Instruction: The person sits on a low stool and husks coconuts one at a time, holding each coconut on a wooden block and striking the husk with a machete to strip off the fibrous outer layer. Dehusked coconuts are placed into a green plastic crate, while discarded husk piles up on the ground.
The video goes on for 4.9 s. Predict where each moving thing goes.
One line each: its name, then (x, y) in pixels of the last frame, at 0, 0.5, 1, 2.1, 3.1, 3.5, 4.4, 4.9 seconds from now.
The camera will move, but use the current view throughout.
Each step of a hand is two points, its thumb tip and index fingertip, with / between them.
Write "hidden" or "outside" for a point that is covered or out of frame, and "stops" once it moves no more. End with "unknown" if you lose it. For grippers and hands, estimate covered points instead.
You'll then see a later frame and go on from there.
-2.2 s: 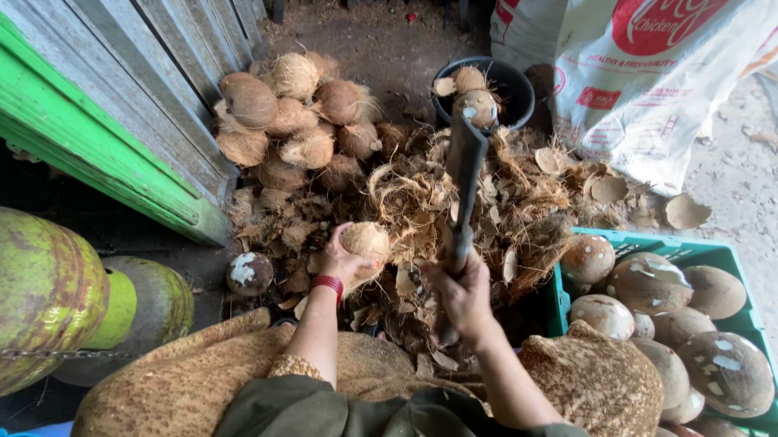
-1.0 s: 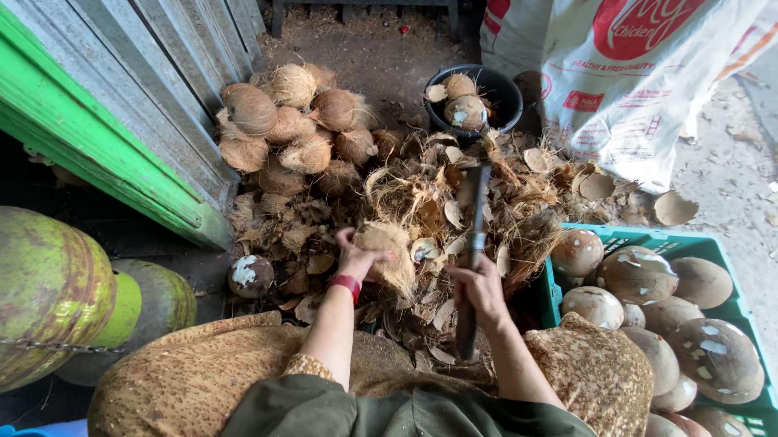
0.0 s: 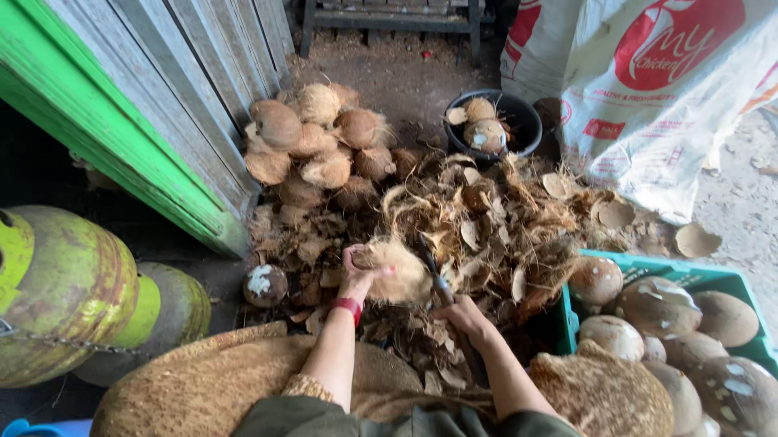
machete with dark handle: (442, 289) (483, 239) (433, 288) (470, 261) (431, 279) (442, 277) (462, 243) (441, 290)
small brown coconut: (389, 269) (399, 265) (393, 262) (407, 261) (407, 263) (398, 258) (400, 253) (394, 256)
left hand: (397, 268)/(360, 241) (408, 287)/(372, 244) (413, 280)/(380, 242) (402, 295)/(396, 240) (396, 285)/(401, 233) (413, 276)/(383, 232) (406, 278)/(385, 227) (411, 279)/(389, 234)
right hand: (437, 314)/(443, 317) (453, 286)/(462, 279) (421, 315)/(426, 314) (441, 299)/(442, 300) (434, 290)/(431, 288) (427, 308)/(432, 307) (446, 289)/(451, 287) (431, 328)/(434, 327)

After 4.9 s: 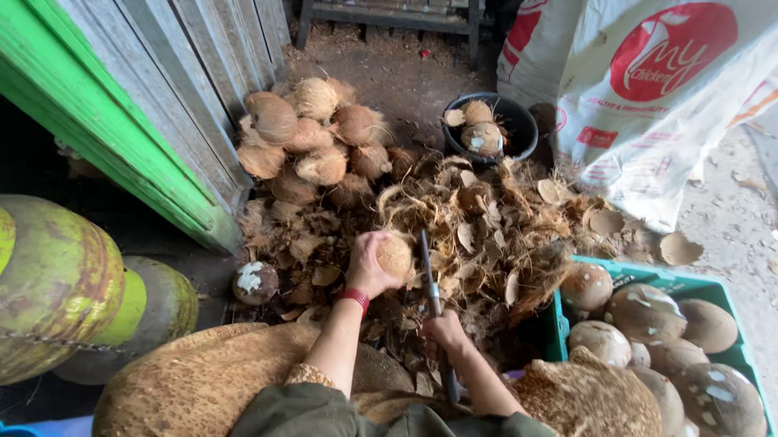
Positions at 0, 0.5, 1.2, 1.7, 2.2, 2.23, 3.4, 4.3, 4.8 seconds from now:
machete with dark handle: (433, 291) (602, 191) (496, 203) (425, 293) (581, 188) (579, 232) (426, 291) (420, 297) (421, 300)
small brown coconut: (388, 256) (391, 259) (396, 253) (384, 261) (395, 256) (396, 256) (387, 258) (369, 254) (347, 261)
left hand: (404, 280)/(383, 234) (399, 275)/(381, 233) (406, 281)/(389, 229) (396, 285)/(371, 237) (396, 289)/(387, 227) (396, 289)/(388, 229) (399, 285)/(376, 237) (393, 277)/(357, 235) (337, 247)/(339, 255)
right hand: (422, 329)/(425, 329) (465, 257)/(474, 257) (457, 264)/(462, 269) (415, 332)/(418, 323) (449, 255)/(457, 258) (450, 255)/(456, 259) (423, 329)/(422, 328) (416, 334)/(420, 329) (426, 338)/(430, 330)

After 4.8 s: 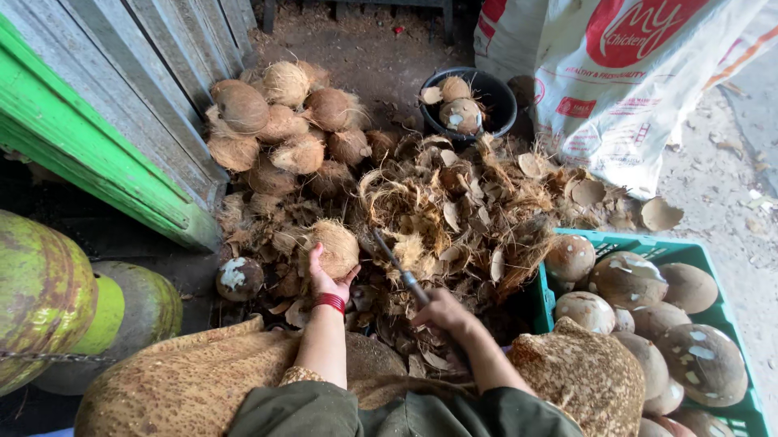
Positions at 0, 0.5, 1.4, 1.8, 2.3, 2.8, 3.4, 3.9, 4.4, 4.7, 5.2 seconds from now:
machete with dark handle: (410, 282) (522, 237) (417, 278) (459, 228) (427, 243) (463, 225) (472, 253) (448, 250) (416, 272) (419, 257) (424, 262)
small brown coconut: (333, 249) (382, 239) (376, 243) (377, 241) (378, 236) (378, 237) (380, 235) (376, 235) (373, 239) (383, 241) (376, 241)
left hand: (321, 235)/(324, 243) (396, 258)/(369, 210) (388, 273)/(369, 214) (380, 274)/(370, 216) (380, 269)/(369, 214) (372, 270)/(376, 218) (375, 267)/(373, 215) (375, 268)/(369, 214) (387, 267)/(374, 220) (389, 272)/(382, 223) (379, 275)/(374, 224)
right hand: (417, 319)/(421, 311) (478, 263)/(488, 264) (404, 305)/(413, 309) (421, 288)/(430, 293) (408, 294)/(416, 295) (426, 284)/(434, 289) (409, 293)/(417, 291) (414, 283)/(417, 281) (404, 299)/(411, 295) (409, 289)/(412, 290) (407, 291)/(413, 292)

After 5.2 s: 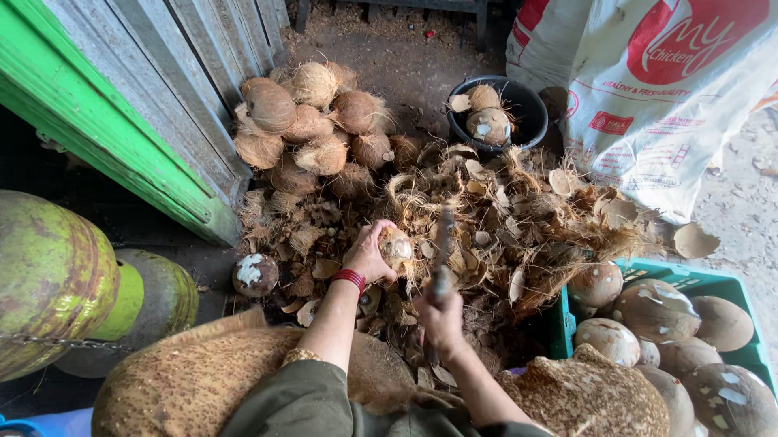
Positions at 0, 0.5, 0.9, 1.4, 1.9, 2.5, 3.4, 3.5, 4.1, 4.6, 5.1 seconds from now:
machete with dark handle: (440, 273) (435, 281) (430, 285) (423, 281) (430, 287) (429, 275) (432, 266) (440, 248) (425, 276) (426, 292) (416, 289)
left hand: (393, 281)/(392, 230) (399, 275)/(389, 227) (396, 280)/(389, 231) (395, 278)/(392, 229) (396, 281)/(388, 231) (389, 279)/(383, 232) (391, 279)/(380, 229) (391, 280)/(381, 229) (401, 286)/(386, 230) (395, 284)/(380, 236) (386, 283)/(372, 235)
right hand: (421, 301)/(427, 303) (416, 304)/(422, 307) (418, 310)/(420, 309) (413, 308)/(417, 304) (415, 314)/(421, 310) (414, 301)/(423, 301) (419, 302)/(427, 304) (418, 294)/(428, 296) (415, 311)/(421, 308) (414, 321)/(419, 317) (406, 317)/(408, 315)

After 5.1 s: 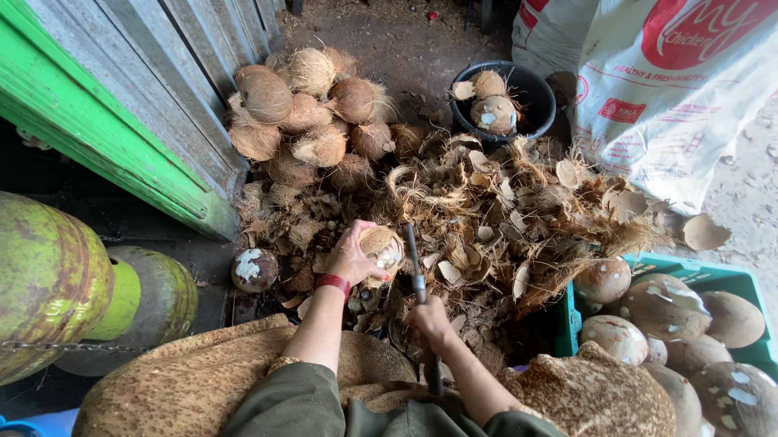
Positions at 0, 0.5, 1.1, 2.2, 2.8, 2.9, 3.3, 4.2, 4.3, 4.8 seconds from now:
machete with dark handle: (418, 283) (423, 273) (436, 258) (449, 242) (436, 254) (440, 248) (440, 251) (425, 282) stops
small brown coconut: (381, 249) (397, 245) stops
left hand: (387, 277)/(372, 228) (399, 275)/(395, 221) (402, 272)/(391, 221) (400, 276)/(387, 224) (400, 275)/(387, 219) (400, 273)/(388, 219) (399, 272)/(385, 221) stops
right hand: (408, 311)/(409, 309) (416, 304)/(423, 301) (419, 296)/(425, 296) (426, 286)/(437, 286) (423, 290)/(431, 290) (423, 281)/(431, 285) (423, 287)/(430, 288) (409, 310)/(413, 308) (417, 305)/(424, 301) (415, 306)/(422, 303)

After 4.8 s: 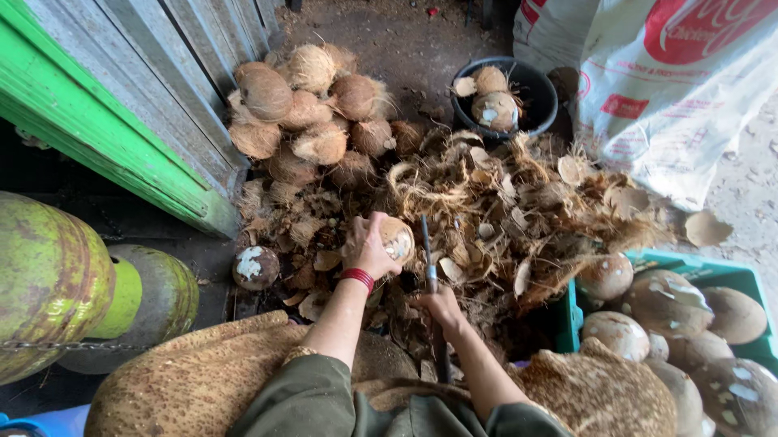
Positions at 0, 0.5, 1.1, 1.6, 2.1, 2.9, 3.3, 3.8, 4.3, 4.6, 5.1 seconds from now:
machete with dark handle: (430, 274) (423, 274) (430, 281) (438, 250) (448, 244) (434, 276) (439, 261) (436, 263) (429, 257) (427, 280) (428, 282)
small brown coconut: (394, 240) (399, 238) (397, 236) (398, 237) (395, 241) (401, 239) (400, 237) (377, 234) (392, 236) stops
left hand: (399, 268)/(381, 219) (411, 267)/(391, 216) (405, 269)/(385, 215) (402, 267)/(389, 215) (399, 268)/(386, 218) (403, 273)/(392, 220) (408, 267)/(393, 209) (402, 256)/(362, 212) (409, 269)/(380, 213) (404, 267)/(371, 220) (407, 268)/(374, 220)
right hand: (416, 303)/(423, 300) (413, 300)/(419, 296) (415, 310)/(421, 306) (420, 279)/(428, 280) (417, 287)/(425, 287) (415, 302)/(423, 296) (423, 298)/(433, 295) (422, 298)/(433, 293) (419, 296)/(428, 294) (413, 311)/(420, 309) (412, 310)/(416, 305)

